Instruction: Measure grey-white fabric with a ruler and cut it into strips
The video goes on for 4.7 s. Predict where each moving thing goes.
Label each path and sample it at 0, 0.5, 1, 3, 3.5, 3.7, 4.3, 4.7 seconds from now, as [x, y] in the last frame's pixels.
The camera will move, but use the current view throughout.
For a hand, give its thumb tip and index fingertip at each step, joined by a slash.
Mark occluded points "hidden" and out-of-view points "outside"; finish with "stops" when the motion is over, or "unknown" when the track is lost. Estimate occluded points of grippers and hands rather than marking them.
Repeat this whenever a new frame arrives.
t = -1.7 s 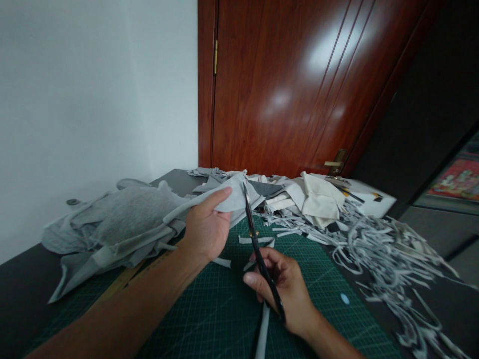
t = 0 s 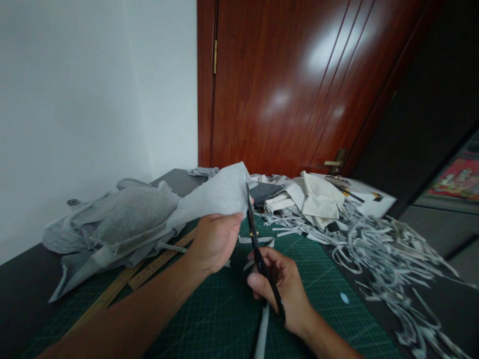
grey-white fabric piece: [221, 195] [222, 197] [224, 199] [230, 204] [231, 206] [231, 206] [230, 204] [224, 197]
left hand: [258, 213]/[249, 190] [254, 217]/[245, 200] [255, 221]/[242, 211] [260, 228]/[260, 215] [265, 229]/[262, 228] [267, 230]/[267, 209] [249, 210]/[243, 181] [241, 200]/[230, 175]
right hand: [239, 283]/[249, 266] [240, 284]/[248, 265] [242, 277]/[247, 261] [243, 273]/[252, 264] [246, 264]/[252, 263] [245, 264]/[252, 264] [243, 267]/[251, 266] [238, 278]/[249, 270]

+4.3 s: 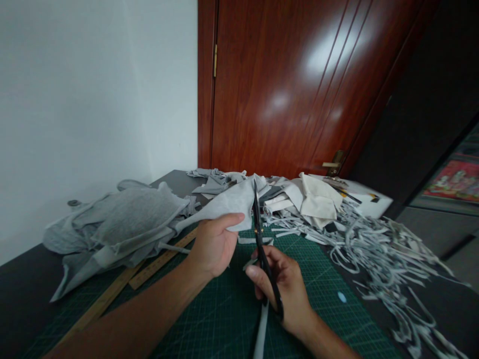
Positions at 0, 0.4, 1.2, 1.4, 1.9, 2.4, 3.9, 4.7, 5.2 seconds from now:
left hand: [249, 210]/[242, 182] [241, 201]/[230, 176] [246, 218]/[240, 214] [246, 219]/[242, 217] [249, 223]/[243, 221] [250, 223]/[246, 220] [251, 228]/[248, 235] [248, 214]/[244, 210] [236, 211]/[221, 203]
right hand: [243, 266]/[251, 266] [238, 276]/[248, 269] [248, 276]/[250, 265] [250, 277]/[250, 264] [250, 277]/[250, 263] [245, 276]/[252, 265] [247, 269]/[253, 264] [245, 265]/[252, 267] [239, 274]/[249, 270]

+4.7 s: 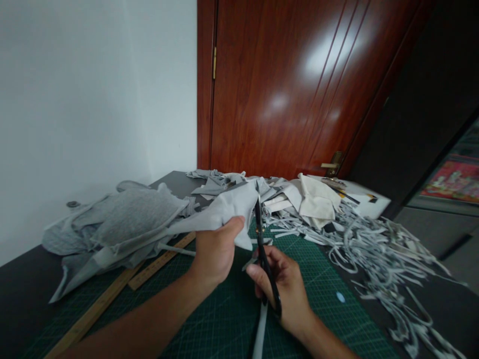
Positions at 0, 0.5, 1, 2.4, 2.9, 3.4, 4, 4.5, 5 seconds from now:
black scissors: [261, 247] [256, 250] [254, 253] [252, 256] [249, 257] [254, 251] [257, 250] stops
grey-white fabric piece: [227, 208] [224, 203] [219, 198] [213, 203] [211, 205] [220, 214] [223, 217] stops
left hand: [247, 214]/[243, 211] [235, 211]/[220, 204] [228, 204]/[214, 195] [237, 205]/[232, 226] [239, 213]/[234, 233] [249, 225]/[243, 249] [253, 230]/[247, 253] [252, 230]/[244, 251] [253, 234]/[245, 254]
right hand: [243, 265]/[250, 267] [238, 274]/[248, 270] [235, 280]/[246, 272] [236, 297]/[243, 274] [238, 297]/[242, 276] [242, 281]/[246, 270] [241, 283]/[246, 269] [242, 285]/[247, 268] [245, 278]/[248, 267]

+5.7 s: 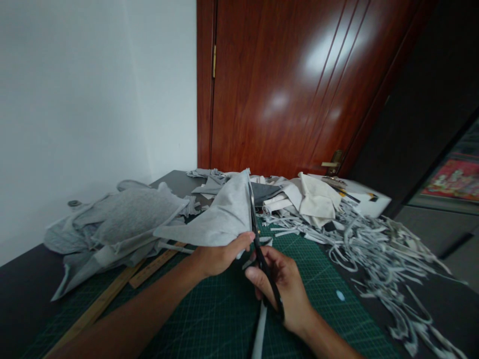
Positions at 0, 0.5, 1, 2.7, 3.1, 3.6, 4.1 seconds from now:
grey-white fabric piece: [223, 218] [221, 216] [209, 208] [215, 197] [234, 240] [225, 230] [214, 220]
left hand: [252, 232]/[245, 253] [250, 229]/[242, 251] [234, 201]/[237, 199] [180, 166]/[219, 173] [180, 167]/[226, 189] [231, 205]/[236, 200] [234, 188]/[232, 189]
right hand: [241, 271]/[246, 266] [239, 271]/[246, 267] [237, 274]/[248, 270] [235, 279]/[245, 272] [236, 278]/[246, 272] [236, 277]/[246, 272] [241, 275]/[248, 267]

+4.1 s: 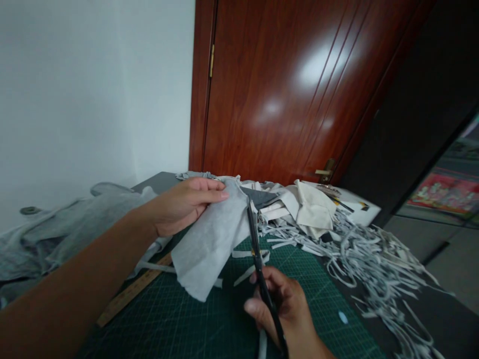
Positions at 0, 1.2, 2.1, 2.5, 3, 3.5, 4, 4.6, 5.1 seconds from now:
black scissors: [258, 267] [253, 273] stops
grey-white fabric piece: [211, 239] [187, 252] [188, 260] [187, 261] [187, 262] [189, 259] [195, 257] [196, 253] [190, 265]
left hand: [236, 200]/[233, 201] [237, 211]/[234, 189] [242, 221]/[240, 195] [243, 223]/[240, 197] [243, 224]/[242, 197] [245, 204]/[237, 211] [241, 209]/[226, 211] [240, 200]/[233, 204] [240, 207]/[220, 221]
right hand: [241, 306]/[247, 292] [239, 327]/[241, 290] [239, 324]/[241, 291] [236, 319]/[243, 295] [235, 317]/[244, 298] [233, 312]/[243, 295] [233, 313]/[243, 295] [233, 314]/[242, 296] [230, 319]/[240, 296]

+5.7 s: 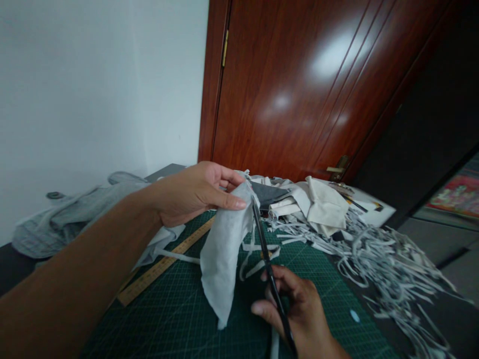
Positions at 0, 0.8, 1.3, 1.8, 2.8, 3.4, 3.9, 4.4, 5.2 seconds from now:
black scissors: [269, 269] [271, 268] [270, 267] [270, 266] [271, 267] [272, 267] [273, 266] [304, 227] [322, 204]
grey-white fabric piece: [223, 247] [216, 245] [205, 240] [209, 250] [211, 251] [210, 253] [212, 256] [219, 260] [273, 284]
left hand: [251, 209]/[253, 200] [251, 194]/[236, 188] [249, 189]/[240, 176] [259, 202]/[251, 186] [261, 211]/[258, 185] [261, 211]/[259, 185] [263, 219]/[263, 190] [278, 224]/[273, 191] [290, 262]/[270, 231]
right hand: [248, 305]/[256, 286] [250, 305]/[258, 284] [248, 306]/[259, 285] [251, 308]/[258, 285] [251, 309]/[259, 284] [251, 303]/[260, 286] [251, 308]/[259, 283] [274, 262]/[285, 245] [298, 237]/[305, 220]

